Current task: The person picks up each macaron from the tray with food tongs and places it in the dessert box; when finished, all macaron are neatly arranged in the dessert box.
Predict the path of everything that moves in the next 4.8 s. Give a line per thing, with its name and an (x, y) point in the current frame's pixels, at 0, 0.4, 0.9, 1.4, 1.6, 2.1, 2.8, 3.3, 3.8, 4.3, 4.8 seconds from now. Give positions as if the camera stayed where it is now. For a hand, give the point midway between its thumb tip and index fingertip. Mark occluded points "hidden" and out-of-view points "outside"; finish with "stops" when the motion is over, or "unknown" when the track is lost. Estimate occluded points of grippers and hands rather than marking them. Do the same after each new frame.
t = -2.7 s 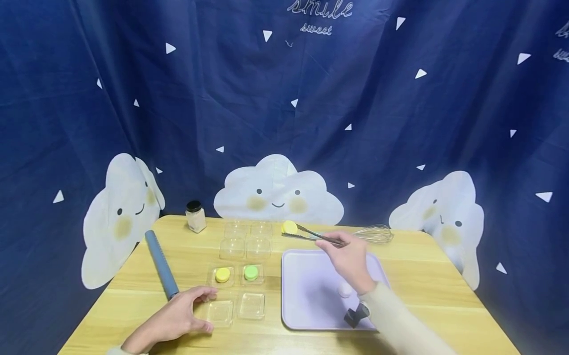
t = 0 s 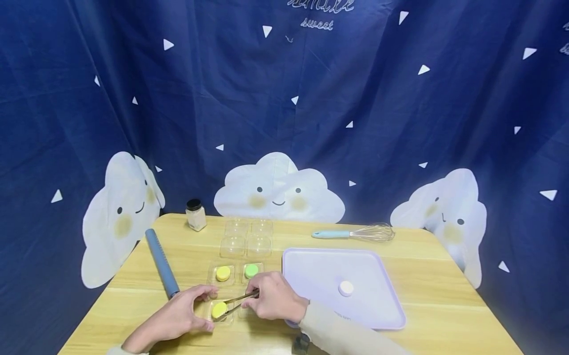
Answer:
metal food tongs: (238, 302) (239, 301) (239, 300) (239, 299) (239, 299) (245, 287) (284, 260) (315, 255) (348, 257) (370, 268) (372, 283)
left hand: (215, 310) (216, 309) (217, 307) (216, 307) (216, 306) (210, 297) (225, 272) (243, 268) (251, 273) (260, 286) (252, 296)
right hand: (242, 303) (243, 304) (243, 301) (244, 300) (244, 300) (251, 290) (286, 262) (318, 259) (350, 261) (373, 273) (375, 287)

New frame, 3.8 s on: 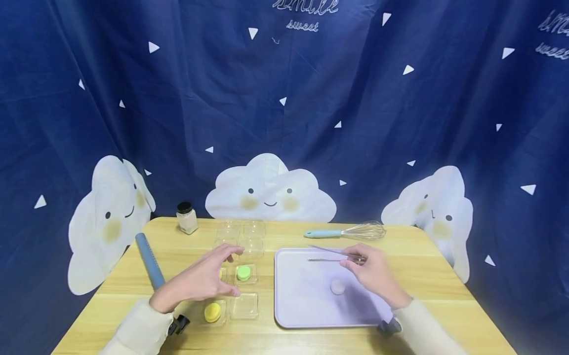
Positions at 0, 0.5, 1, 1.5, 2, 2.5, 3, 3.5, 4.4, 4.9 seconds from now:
metal food tongs: (338, 255) (360, 266) (362, 281) (360, 284) (359, 285) (357, 286) (357, 286) (357, 286) (357, 281) (360, 268)
pale pink macaron: (338, 287) (338, 287) (338, 287) (338, 287) (337, 286) (337, 285) (337, 286) (336, 286) (337, 280) (338, 262)
left hand: (241, 274) (250, 286) (243, 297) (242, 304) stops
right hand: (340, 260) (363, 270) (365, 285) (365, 289) (361, 290) (361, 290) (360, 291) (360, 289) (360, 286) (361, 271)

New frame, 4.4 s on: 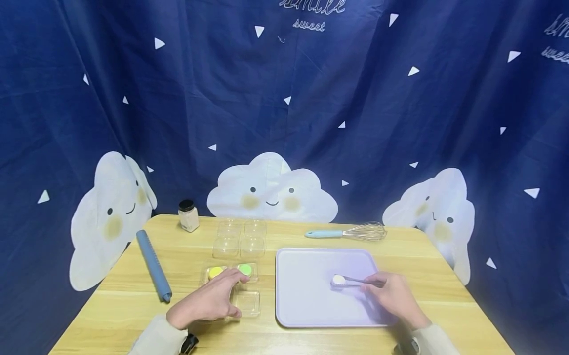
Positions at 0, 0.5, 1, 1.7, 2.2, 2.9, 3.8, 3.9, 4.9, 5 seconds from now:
metal food tongs: (359, 282) (362, 269) (362, 255) (341, 243) (324, 242) (287, 270) (267, 292) stops
pale pink macaron: (339, 280) (340, 262) (338, 246) (317, 236) (299, 237) (263, 271) (248, 297) stops
right hand: (362, 286) (363, 271) (364, 258) (343, 246) (323, 246) (287, 273) (270, 294) stops

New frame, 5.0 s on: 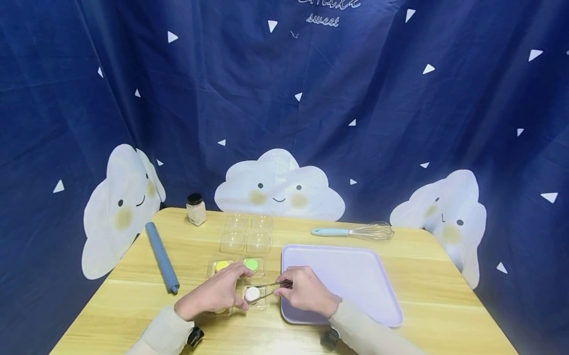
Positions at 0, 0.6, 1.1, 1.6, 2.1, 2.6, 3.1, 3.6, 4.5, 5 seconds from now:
metal food tongs: (271, 289) (271, 289) (273, 286) (281, 276) (296, 266) (311, 255) (331, 247) (350, 239) (388, 236) (407, 239)
right hand: (273, 291) (272, 290) (275, 287) (283, 278) (298, 269) (313, 258) (333, 250) (353, 243) (390, 240) (408, 241)

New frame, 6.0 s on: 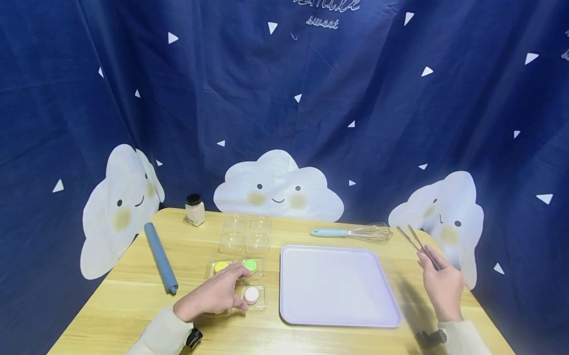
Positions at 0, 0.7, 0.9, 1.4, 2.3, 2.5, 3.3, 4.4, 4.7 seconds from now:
metal food tongs: (421, 248) (411, 264) (409, 268) (406, 274) (405, 275) stops
left hand: (249, 295) (249, 295) (249, 294) (249, 295) (248, 298) (248, 298) (248, 293) (210, 243) (199, 227)
right hand: (424, 249) (419, 264) (417, 266) (412, 271) (411, 272) (413, 272) (415, 265) (406, 223) (397, 205)

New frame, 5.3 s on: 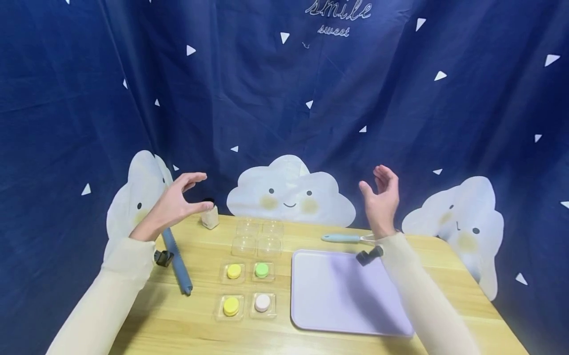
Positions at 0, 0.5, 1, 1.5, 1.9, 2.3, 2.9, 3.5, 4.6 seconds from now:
clear plastic dessert box lid: (247, 228) (247, 228) (247, 228) (247, 228) (247, 228) (246, 227) (247, 227) (250, 216) (260, 213)
left hand: (206, 190) (229, 172) (241, 189) (241, 206) (243, 216) (242, 220) (242, 222) (244, 217) (255, 206)
right hand: (370, 174) (305, 163) (268, 185) (262, 202) (256, 214) (255, 219) (253, 219) (254, 213) (266, 205)

